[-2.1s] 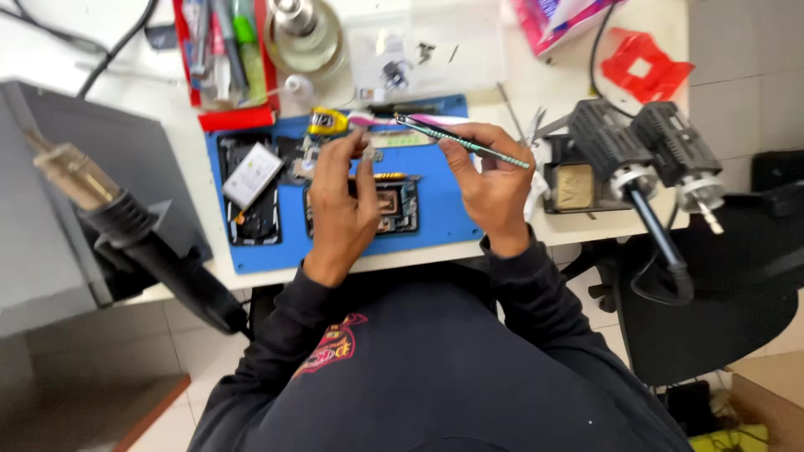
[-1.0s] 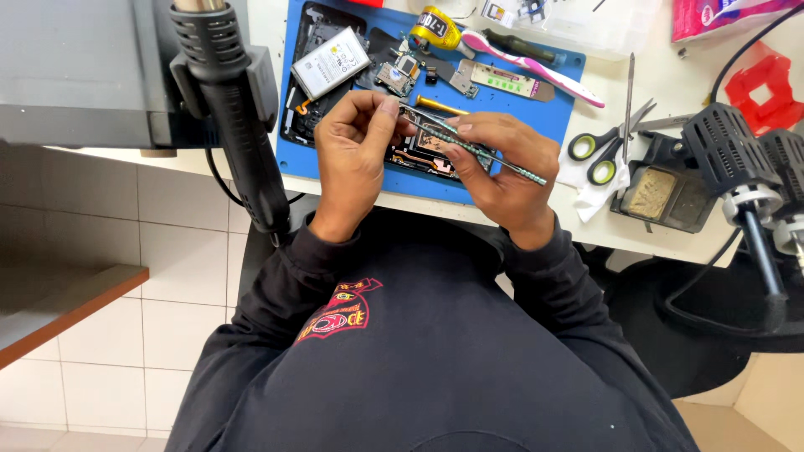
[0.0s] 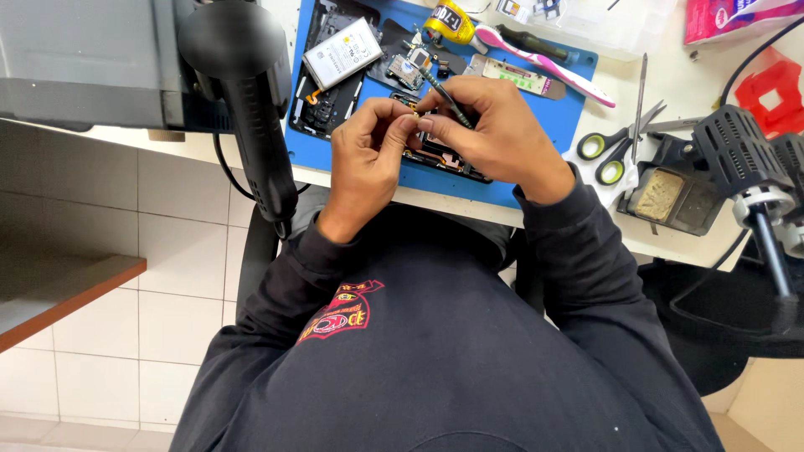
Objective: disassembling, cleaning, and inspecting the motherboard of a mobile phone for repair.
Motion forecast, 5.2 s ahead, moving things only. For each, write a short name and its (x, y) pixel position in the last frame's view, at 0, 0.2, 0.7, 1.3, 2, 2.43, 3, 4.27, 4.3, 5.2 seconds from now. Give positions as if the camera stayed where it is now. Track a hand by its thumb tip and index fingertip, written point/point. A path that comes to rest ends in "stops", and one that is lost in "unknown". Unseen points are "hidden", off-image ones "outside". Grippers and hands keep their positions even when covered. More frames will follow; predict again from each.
green metal tweezers: (445, 95) (451, 96) (486, 101) (490, 127) (449, 141) (449, 144) (448, 149) (459, 146) (459, 146) (531, 127)
opened black phone chassis: (433, 146) (433, 146) (433, 146) (462, 144) (476, 142) (477, 143) (475, 144) stops
left hand: (411, 117)/(413, 122) (420, 124)/(419, 134) (382, 117)/(382, 81) (407, 137)/(413, 95) (404, 137)/(412, 123) (410, 141)/(415, 130) (416, 156)/(416, 155) (422, 163)/(423, 164) (421, 163)/(423, 164) (419, 162)/(414, 171)
right hand: (420, 119)/(427, 123) (425, 123)/(432, 134) (467, 114)/(473, 132) (470, 138)/(473, 153) (438, 156)/(440, 164) (433, 153)/(442, 166) (438, 157)/(436, 160) (452, 151)/(441, 153) (452, 150)/(442, 153) (519, 131)/(510, 119)

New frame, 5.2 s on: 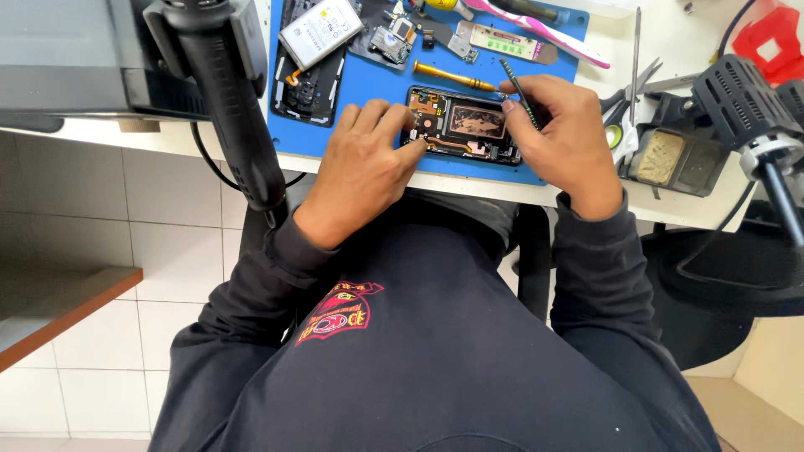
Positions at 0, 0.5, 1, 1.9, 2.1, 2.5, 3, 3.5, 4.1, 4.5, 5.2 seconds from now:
green metal tweezers: (524, 98) (536, 93) (525, 80) (507, 77) (506, 75) (507, 75) (506, 75) (526, 73) (560, 70) stops
blue-green phone motherboard: (401, 35) (401, 35) (401, 35) (401, 35) (401, 35) (402, 31) (399, 25) (394, 21) (406, 13) (410, 9) (412, 12)
left hand: (411, 143)/(406, 152) (432, 150)/(422, 148) (415, 132)/(416, 117) (404, 73)/(386, 46) (412, 61)/(383, 34) (405, 56)/(373, 32) (407, 51)/(371, 23) (392, 56)/(362, 12) (391, 37)/outside (396, 31)/outside (404, 36)/outside
right hand: (511, 102)/(501, 91) (525, 99)/(518, 77) (524, 90)/(521, 72) (519, 79)/(511, 71) (521, 77)/(510, 71) (519, 78)/(507, 75) (518, 78)/(506, 75) (470, 54)/(470, 40) (421, 30)/(420, 18) stops

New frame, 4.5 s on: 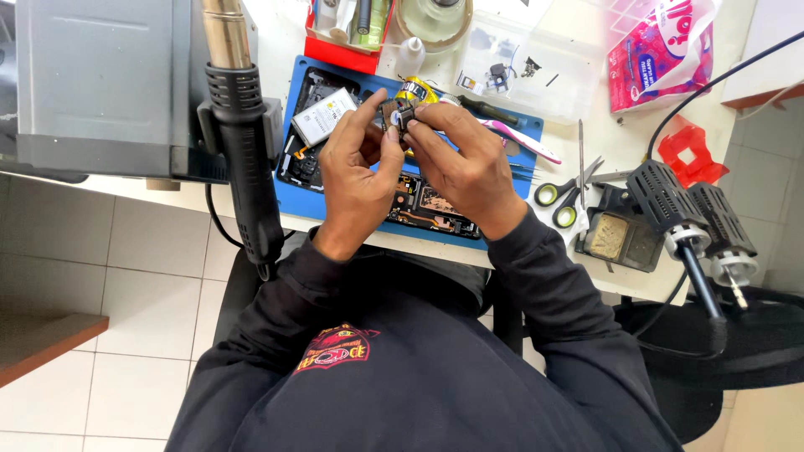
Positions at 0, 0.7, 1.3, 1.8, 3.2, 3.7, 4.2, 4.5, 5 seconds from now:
blue-green phone motherboard: (401, 116) (402, 118) (396, 117) (409, 127) stops
left hand: (389, 130)/(381, 89) (395, 133)/(387, 91) (380, 129)/(378, 91) (392, 124)/(393, 100) (403, 130)/(399, 98) (411, 131)/(407, 103) (404, 131)/(402, 103) (408, 134)/(409, 106) (405, 128)/(401, 102)
right hand: (410, 135)/(407, 125) (407, 134)/(410, 127) (405, 137)/(411, 126) (429, 123)/(435, 96) (416, 130)/(418, 118) (429, 121)/(429, 123) (423, 130)/(421, 126) (423, 126)/(424, 132) (442, 104)/(442, 120)

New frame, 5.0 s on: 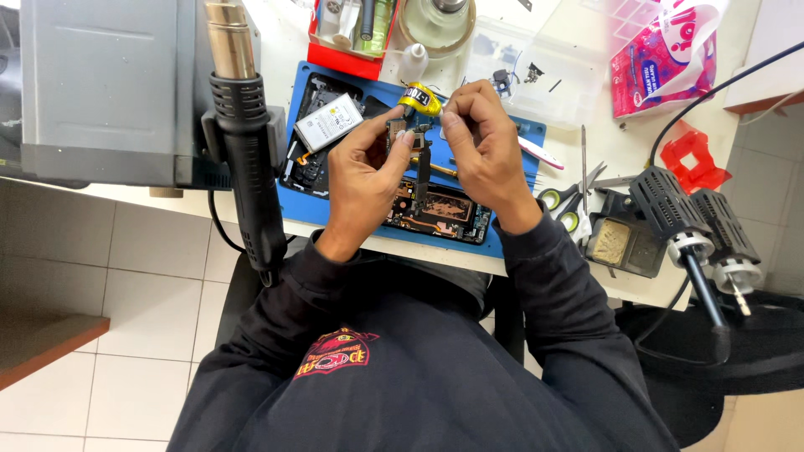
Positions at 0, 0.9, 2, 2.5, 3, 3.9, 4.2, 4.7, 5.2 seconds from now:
blue-green phone motherboard: (412, 138) (409, 137) (381, 129) (380, 124) (395, 127) (382, 129) (385, 129) (371, 128) (423, 130)
left hand: (409, 135)/(405, 109) (387, 123)/(397, 117) (345, 130)/(360, 114) (341, 129)/(352, 109) (356, 137)/(361, 107) (331, 133)/(385, 100) (402, 157)/(386, 101) (376, 143)/(346, 95) (416, 142)/(430, 128)
right hand: (447, 112)/(446, 127) (425, 142)/(433, 134) (443, 143)/(439, 137) (450, 143)/(446, 138) (461, 146)/(460, 136) (450, 156)/(442, 156) (447, 161)/(439, 158) (522, 151)/(511, 141) (486, 141)/(495, 132)

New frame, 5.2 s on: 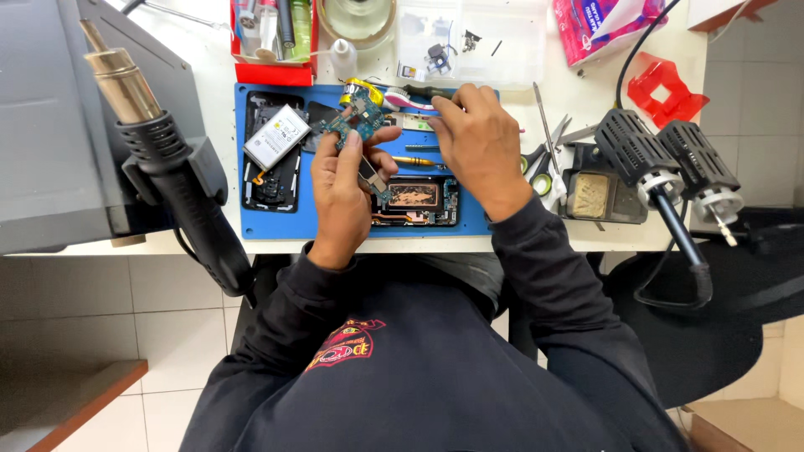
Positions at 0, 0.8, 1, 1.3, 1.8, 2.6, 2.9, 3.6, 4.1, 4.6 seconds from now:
blue-green phone motherboard: (357, 123) (341, 132) (332, 132) (332, 138) (332, 145) (358, 163) (358, 164) (362, 163) (354, 162) (344, 149)
pink and white toothbrush: (440, 109) (413, 112) (396, 120) (391, 124) (415, 108) (437, 76) (423, 91) (365, 130) (375, 133) (365, 150)
left hand: (352, 137)/(365, 119) (317, 137)/(334, 104) (321, 144)/(323, 108) (324, 148)/(326, 114) (325, 154)/(328, 118) (348, 169)/(359, 135) (348, 173)/(361, 139) (346, 166)/(351, 129) (346, 172)/(344, 129) (289, 155)/(333, 120)
right hand: (432, 119)/(438, 108) (419, 113)/(412, 114) (409, 118)/(401, 118) (408, 118)/(398, 118) (428, 100)/(412, 103) (448, 72)/(417, 82) (438, 86)/(421, 98) (382, 127)/(373, 143) (400, 123)/(384, 141) (391, 141)/(372, 159)

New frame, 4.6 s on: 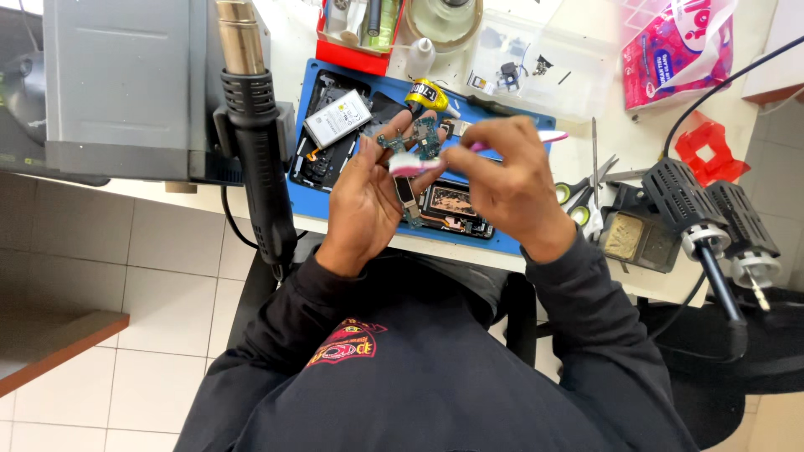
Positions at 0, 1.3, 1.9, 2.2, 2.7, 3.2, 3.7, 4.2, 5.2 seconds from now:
blue-green phone motherboard: (415, 144) (413, 156) (405, 149) (399, 152) (385, 146) (399, 123) (445, 145) (446, 143) (425, 167)
pink and white toothbrush: (477, 148) (484, 136) (508, 119) (464, 156) (442, 159) (472, 127) (498, 144) (499, 141) (531, 109)
left hand: (364, 140)/(408, 116) (359, 140)/(417, 128) (363, 133)/(409, 122) (354, 132)/(397, 109) (350, 144)/(383, 101) (356, 115)/(398, 85) (426, 98)/(466, 112) (426, 97)/(464, 108) (405, 121)/(453, 139)
right hand: (468, 146)/(443, 160) (470, 135)/(457, 146) (501, 113)/(495, 105) (449, 152)/(437, 137) (435, 158)/(420, 152) (469, 132)/(465, 117) (457, 163)/(471, 121) (457, 159)/(468, 113) (516, 112)/(502, 120)

